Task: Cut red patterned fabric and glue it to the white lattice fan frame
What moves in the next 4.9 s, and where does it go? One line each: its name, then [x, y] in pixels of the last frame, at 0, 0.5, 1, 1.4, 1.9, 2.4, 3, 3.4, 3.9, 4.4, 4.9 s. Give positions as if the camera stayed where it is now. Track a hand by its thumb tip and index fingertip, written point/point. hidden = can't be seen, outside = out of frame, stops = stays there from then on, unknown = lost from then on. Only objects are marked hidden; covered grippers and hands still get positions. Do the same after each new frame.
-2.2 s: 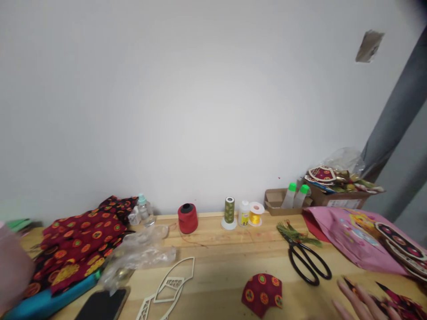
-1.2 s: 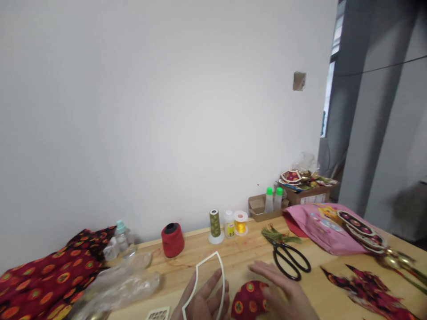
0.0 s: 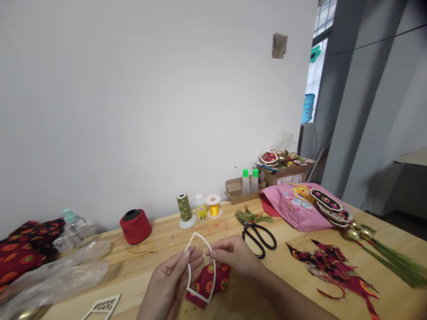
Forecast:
plain white fan outline frame: [201, 268] [190, 270] [181, 268] [174, 268] [187, 256] [194, 257] [146, 251] [150, 273] stops
white lattice fan frame: [102, 308] [102, 308] [102, 308] [102, 308] [102, 308] [102, 308] [102, 308] [102, 308] outside [123, 282] [196, 245]
black scissors: [256, 236] [256, 236] [252, 242] [246, 243] [260, 243] stops
left hand: [194, 256]/[194, 248] [184, 253]/[184, 243] [174, 254]/[172, 239] [176, 264]/[177, 243] [192, 254]/[203, 251] [186, 248]/[188, 246] [149, 251]/[149, 248] [139, 260]/[136, 262] outside/[84, 304] [118, 286]/[117, 264] [189, 240]/[187, 230]
right hand: [207, 254]/[204, 257] [236, 218]/[232, 222] [268, 255]/[257, 241] [242, 244]/[231, 228] [201, 255]/[202, 259] [206, 250]/[211, 257] [219, 229]/[218, 227] [218, 231]/[216, 229] [221, 227]/[217, 228] [214, 236]/[211, 228] [210, 240]/[201, 238]

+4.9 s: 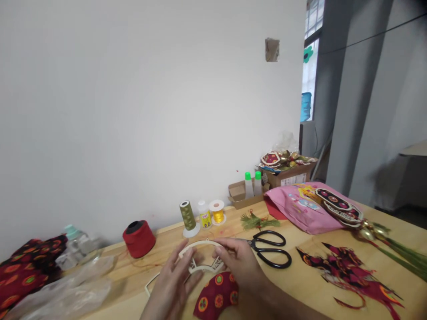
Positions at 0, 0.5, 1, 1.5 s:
white lattice fan frame: [203, 256] [207, 257] [171, 285] [197, 263]
left hand: [196, 251]/[192, 240] [190, 254]/[196, 250] [201, 284]/[196, 279] [180, 254]/[201, 249]
right hand: [217, 250]/[207, 248] [218, 241]/[214, 243] [212, 254]/[204, 246] [214, 252]/[211, 259]

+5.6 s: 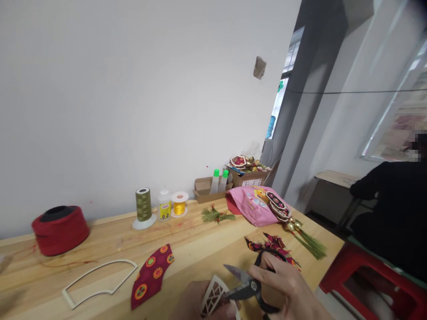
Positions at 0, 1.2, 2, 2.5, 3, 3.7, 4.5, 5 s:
white lattice fan frame: hidden hidden [226, 285] [217, 284] [210, 286] [213, 290] [208, 301] [210, 306]
black scissors: [254, 286] [257, 277] [257, 282] [247, 272] [237, 273] [242, 269] [237, 283] [237, 277]
right hand: [260, 293]/[250, 286] [272, 283]/[260, 283] [275, 296]/[259, 291] [257, 274]/[246, 271] [241, 280]/[230, 273] [246, 273]/[236, 267] [241, 281]/[228, 275] [240, 276]/[229, 265]

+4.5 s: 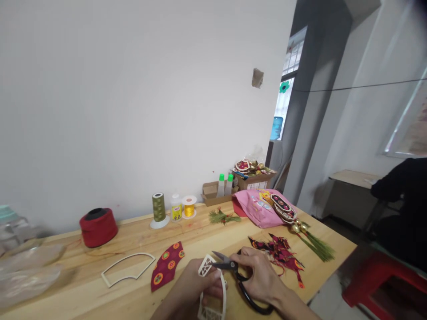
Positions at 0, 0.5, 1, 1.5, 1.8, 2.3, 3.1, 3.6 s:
black scissors: [239, 276] [239, 271] [241, 260] [242, 261] [236, 274] stops
left hand: [225, 268]/[222, 272] [228, 273]/[221, 279] [231, 275]/[223, 282] [229, 279]/[222, 288] [229, 274]/[222, 283] [229, 274]/[221, 281] [228, 271]/[222, 279] [231, 275]/[228, 280]
right hand: [243, 275]/[231, 269] [242, 270]/[232, 260] [242, 267]/[233, 257] [241, 267]/[233, 258] [239, 276]/[231, 269] [238, 276]/[231, 269] [240, 275]/[234, 272] [237, 275]/[229, 273]

